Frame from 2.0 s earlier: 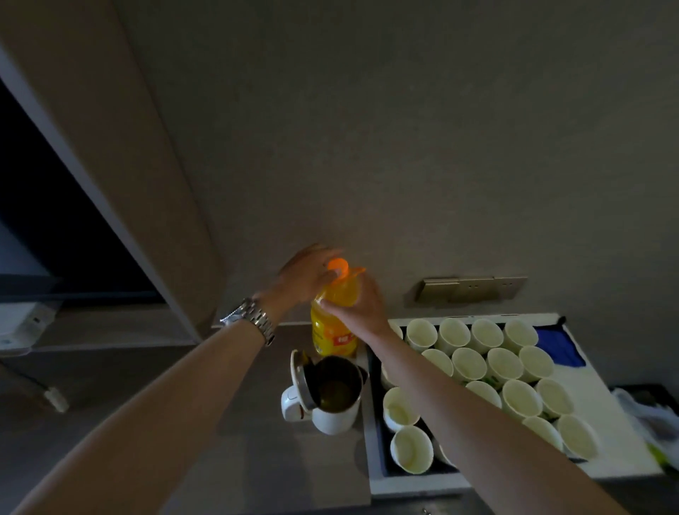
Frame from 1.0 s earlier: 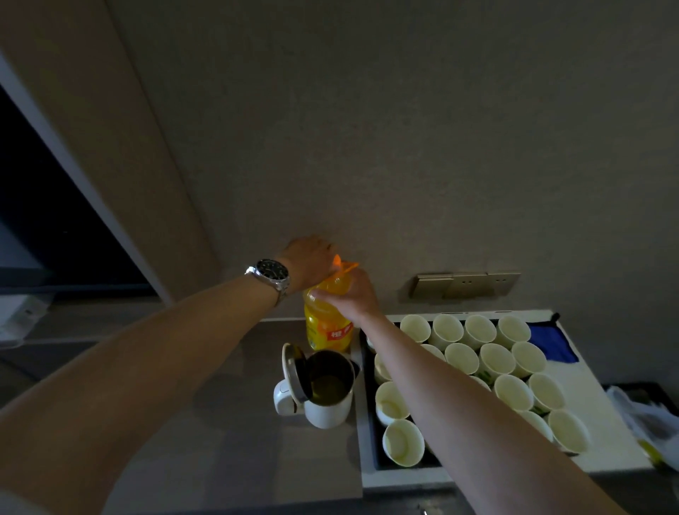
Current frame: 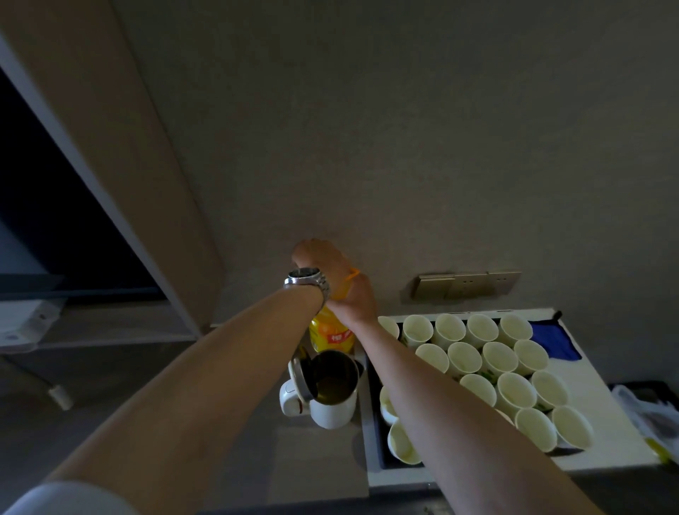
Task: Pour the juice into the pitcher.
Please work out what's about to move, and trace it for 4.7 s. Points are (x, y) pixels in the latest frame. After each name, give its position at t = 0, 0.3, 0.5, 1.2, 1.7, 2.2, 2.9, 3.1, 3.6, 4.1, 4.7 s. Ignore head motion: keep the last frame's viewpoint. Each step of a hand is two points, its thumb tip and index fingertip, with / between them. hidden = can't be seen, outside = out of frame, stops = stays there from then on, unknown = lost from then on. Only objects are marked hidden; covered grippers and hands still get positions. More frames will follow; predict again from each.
orange juice bottle: (333, 319) (335, 314) (335, 314) (335, 316) (335, 311) (345, 292) (441, 348) (472, 370) (498, 395) (479, 408) (472, 406)
orange bottle cap: hidden hidden hidden (360, 264) hidden hidden (453, 149) (432, 194) (392, 259) hidden hidden
left hand: (327, 256)/(318, 258) (364, 244)/(332, 242) (353, 267)/(356, 255) (372, 265)/(352, 257) (349, 224)/(336, 240) (352, 143)/(347, 182) (416, 122)/(434, 155) (395, 174)/(417, 200) (358, 237)/(386, 265) (326, 281)/(354, 307) (316, 299)/(343, 326)
right hand: (311, 299)/(336, 281) (311, 294)/(342, 276) (313, 295)/(342, 272) (309, 291)/(338, 276) (307, 310)/(350, 265) (324, 327)/(356, 269) (394, 376)/(444, 279) (432, 394)/(468, 289) (481, 421)/(473, 307) (473, 433)/(439, 330) (469, 431)/(427, 339)

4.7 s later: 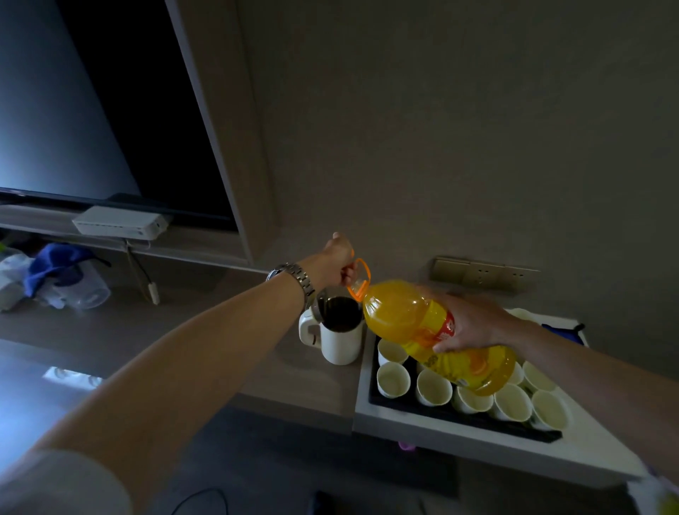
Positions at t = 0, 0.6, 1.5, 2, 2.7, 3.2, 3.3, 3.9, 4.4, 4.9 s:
left hand: (334, 238)/(349, 258) (342, 242)/(354, 261) (344, 256)/(357, 260) (346, 258)/(356, 263) (347, 258)/(355, 266) stops
right hand: (430, 356)/(415, 286) (437, 354)/(419, 288) (437, 352)/(420, 286) (439, 352)/(421, 286) (443, 353)/(425, 288) (444, 353)/(423, 287) (444, 352)/(423, 286) stops

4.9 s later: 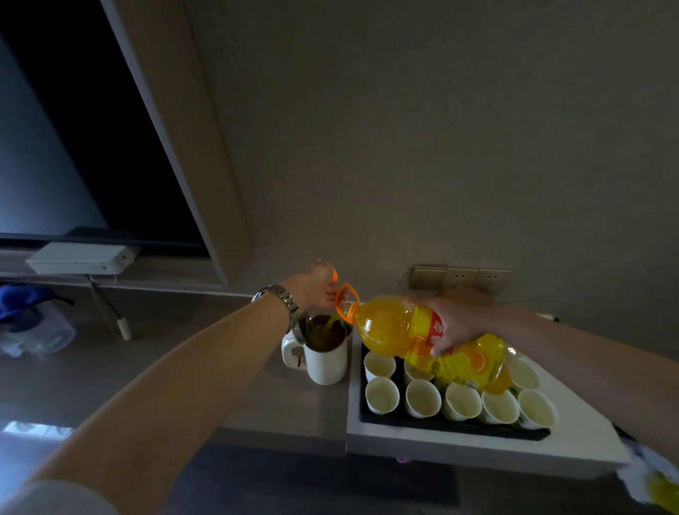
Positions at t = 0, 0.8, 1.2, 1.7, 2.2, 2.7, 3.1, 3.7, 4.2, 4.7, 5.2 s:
orange juice bottle: (428, 339) (429, 339) (428, 337) (427, 335) (408, 315) (379, 253) (351, 245) (326, 270) (330, 282) stops
orange bottle cap: (334, 276) (334, 278) (334, 276) (333, 270) (340, 232) (348, 188) (355, 149) hidden hidden (339, 240) (330, 247)
left hand: (329, 280)/(334, 282) (330, 280)/(333, 282) (329, 276)/(332, 281) (325, 270)/(338, 274) (311, 207)/(335, 230) (336, 121)/(350, 155) (344, 123)/(351, 157) (341, 183)/(336, 201) (340, 219)/(335, 233) (341, 240)/(335, 244) (330, 257)/(332, 251)
right hand: (432, 359)/(404, 297) (434, 359)/(404, 296) (435, 358)/(403, 294) (431, 355)/(400, 293) (406, 333)/(395, 262) (373, 278)/(403, 210) (342, 270)/(377, 213) (324, 295)/(343, 262) (325, 304)/(345, 277) (311, 282)/(327, 250) (311, 282)/(329, 257)

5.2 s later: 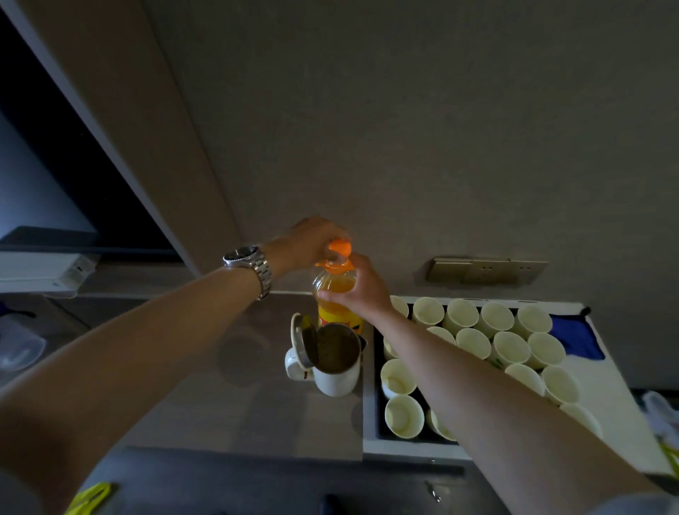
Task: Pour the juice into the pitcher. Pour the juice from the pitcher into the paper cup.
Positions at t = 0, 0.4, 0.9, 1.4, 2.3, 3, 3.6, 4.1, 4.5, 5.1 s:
white lidded pitcher: (335, 361) (335, 361) (335, 361) (335, 361) (335, 361) (330, 368) (335, 358) (335, 359) (333, 360) (318, 365)
left hand: (339, 261)/(341, 253) (340, 263)/(331, 253) (348, 258)/(341, 239) (338, 263)/(347, 260) (293, 274)/(292, 281) (299, 316)/(296, 329) (335, 335)/(315, 341) (340, 340)/(315, 332) (340, 341)/(314, 340) (318, 358)/(304, 372)
right hand: (317, 293)/(337, 258) (318, 293)/(337, 254) (320, 292)/(340, 257) (318, 292)/(343, 250) (342, 303)/(368, 278) (298, 334)/(312, 343) (346, 344)/(356, 362) (343, 349)/(364, 338) (349, 347)/(366, 348) (302, 422)/(316, 415)

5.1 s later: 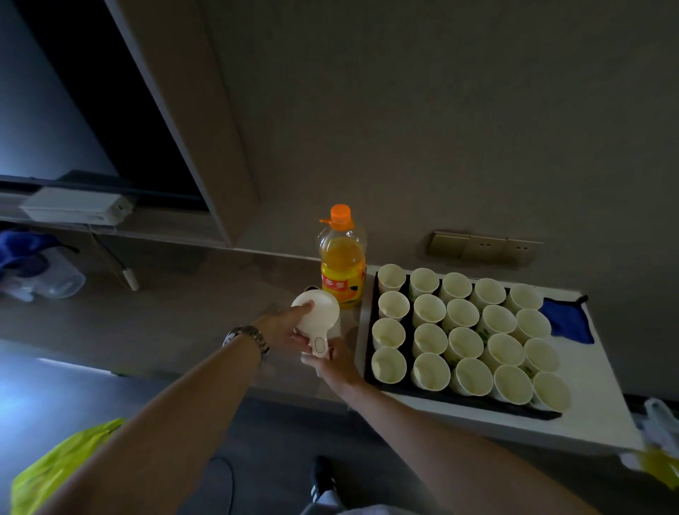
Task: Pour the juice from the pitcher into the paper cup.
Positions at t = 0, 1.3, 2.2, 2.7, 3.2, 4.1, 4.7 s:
white lidded pitcher: (317, 322) (309, 325) (380, 322) (442, 353) (438, 363) (444, 350) (447, 338)
white paper cup: (388, 365) (388, 365) (388, 365) (388, 365) (383, 365) (374, 341) (394, 310)
left hand: (315, 304)/(303, 320) (319, 347)/(301, 299) (406, 356)/(371, 292) (394, 394)/(385, 339) (396, 391)/(368, 356) (385, 362)/(366, 325) (409, 331)/(388, 298)
right hand: (295, 355)/(309, 354) (330, 345)/(333, 337) (408, 355)/(420, 361) (480, 398)/(488, 404) (468, 400)/(469, 398) (475, 383)/(481, 384) (483, 366)/(493, 368)

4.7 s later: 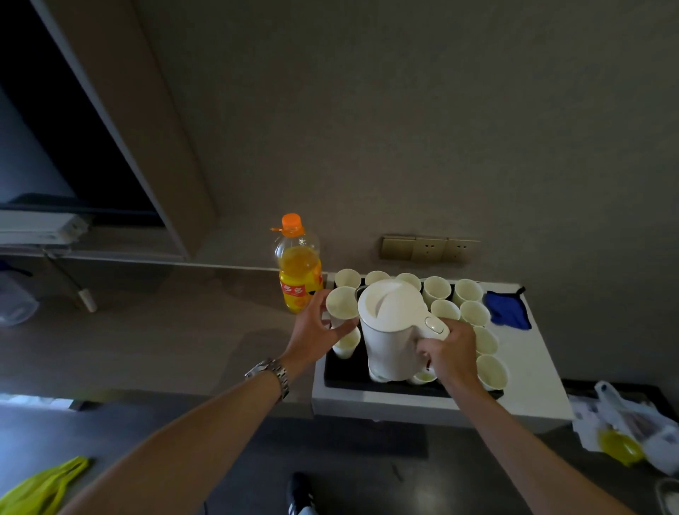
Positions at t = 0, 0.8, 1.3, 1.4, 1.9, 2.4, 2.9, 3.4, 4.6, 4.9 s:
white lidded pitcher: (394, 329) (394, 330) (393, 333) (392, 333) (390, 333) (388, 331) (403, 332) (416, 335) (440, 339) (444, 343)
white paper cup: (343, 306) (342, 312) (340, 315) (339, 316) (341, 318) (339, 338) (341, 357) (343, 361) (334, 362) (334, 362)
white paper cup: (382, 375) (382, 375) (382, 375) (382, 375) (382, 375) (382, 375) (382, 375) (382, 375) (387, 364) (389, 361)
left hand: (356, 323)/(337, 295) (357, 325)/(339, 299) (356, 329)/(337, 303) (356, 330)/(336, 303) (360, 331)/(339, 304) (354, 354)/(333, 320) (357, 370)/(334, 343) (355, 376)/(334, 352) (391, 400)/(376, 351) (393, 380)/(377, 340)
right hand: (417, 346)/(427, 347) (411, 340)/(418, 331) (411, 341)/(417, 335) (411, 342)/(417, 336) (411, 346)/(415, 342) (409, 345)/(417, 344) (427, 350)/(433, 347) (437, 348)/(442, 339) (460, 353)/(469, 339) (463, 358)/(470, 345)

